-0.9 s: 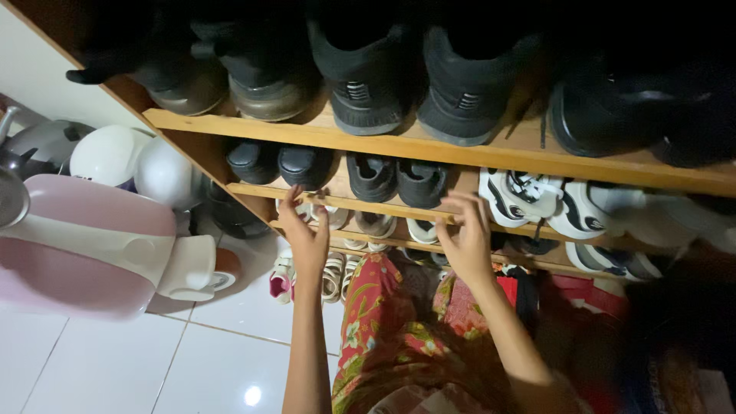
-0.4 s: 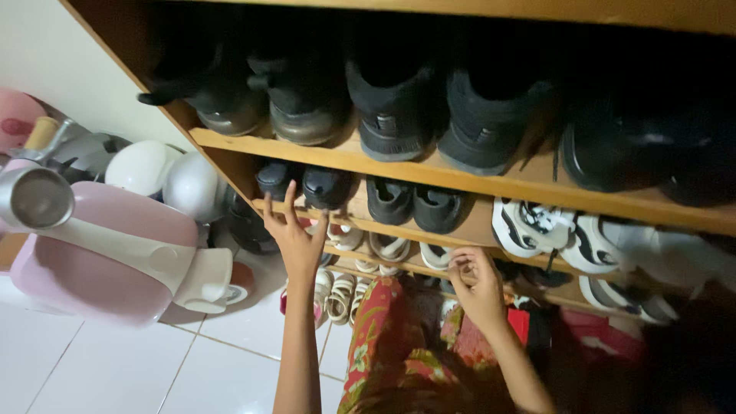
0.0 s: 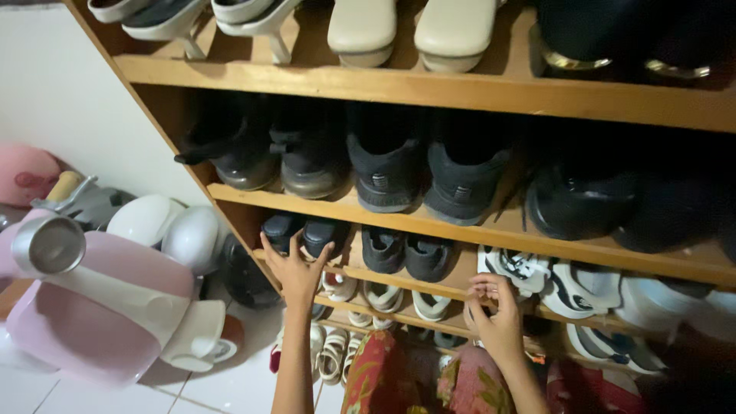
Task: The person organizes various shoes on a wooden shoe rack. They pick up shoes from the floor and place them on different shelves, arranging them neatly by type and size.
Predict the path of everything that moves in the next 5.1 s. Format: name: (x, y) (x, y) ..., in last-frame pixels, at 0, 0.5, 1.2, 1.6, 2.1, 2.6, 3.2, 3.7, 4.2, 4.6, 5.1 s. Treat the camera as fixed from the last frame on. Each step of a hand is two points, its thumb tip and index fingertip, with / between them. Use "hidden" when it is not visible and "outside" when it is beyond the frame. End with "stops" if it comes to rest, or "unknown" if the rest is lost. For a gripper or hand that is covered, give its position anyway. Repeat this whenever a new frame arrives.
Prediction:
glossy black shoe: (575, 198) (575, 198) (575, 198) (575, 198) (575, 198) (575, 198) (575, 198) (575, 198) (595, 204) (602, 207) (605, 188)
dark navy-black shoe: (665, 216) (665, 216) (665, 216) (665, 216) (665, 216) (665, 216) (665, 216) (665, 216) (682, 215) (692, 218) (693, 202)
left hand: (330, 247)/(300, 231) (359, 246)/(312, 228) (344, 232)/(287, 208) (340, 235)/(290, 212) (348, 243)/(298, 221) (398, 265)/(370, 246) (435, 261)/(419, 244) (594, 241)/(587, 185) (604, 251)/(594, 195) (601, 257)/(595, 186) (399, 202)/(366, 167)
right hand: (471, 292)/(476, 279) (538, 290)/(549, 280) (469, 288)/(477, 277) (478, 294)/(487, 283) (490, 297)/(497, 289) (459, 310)/(464, 298) (549, 303)/(553, 297) (638, 240)/(731, 212) (616, 240)/(714, 213) (612, 250)/(730, 232) (487, 222)/(516, 188)

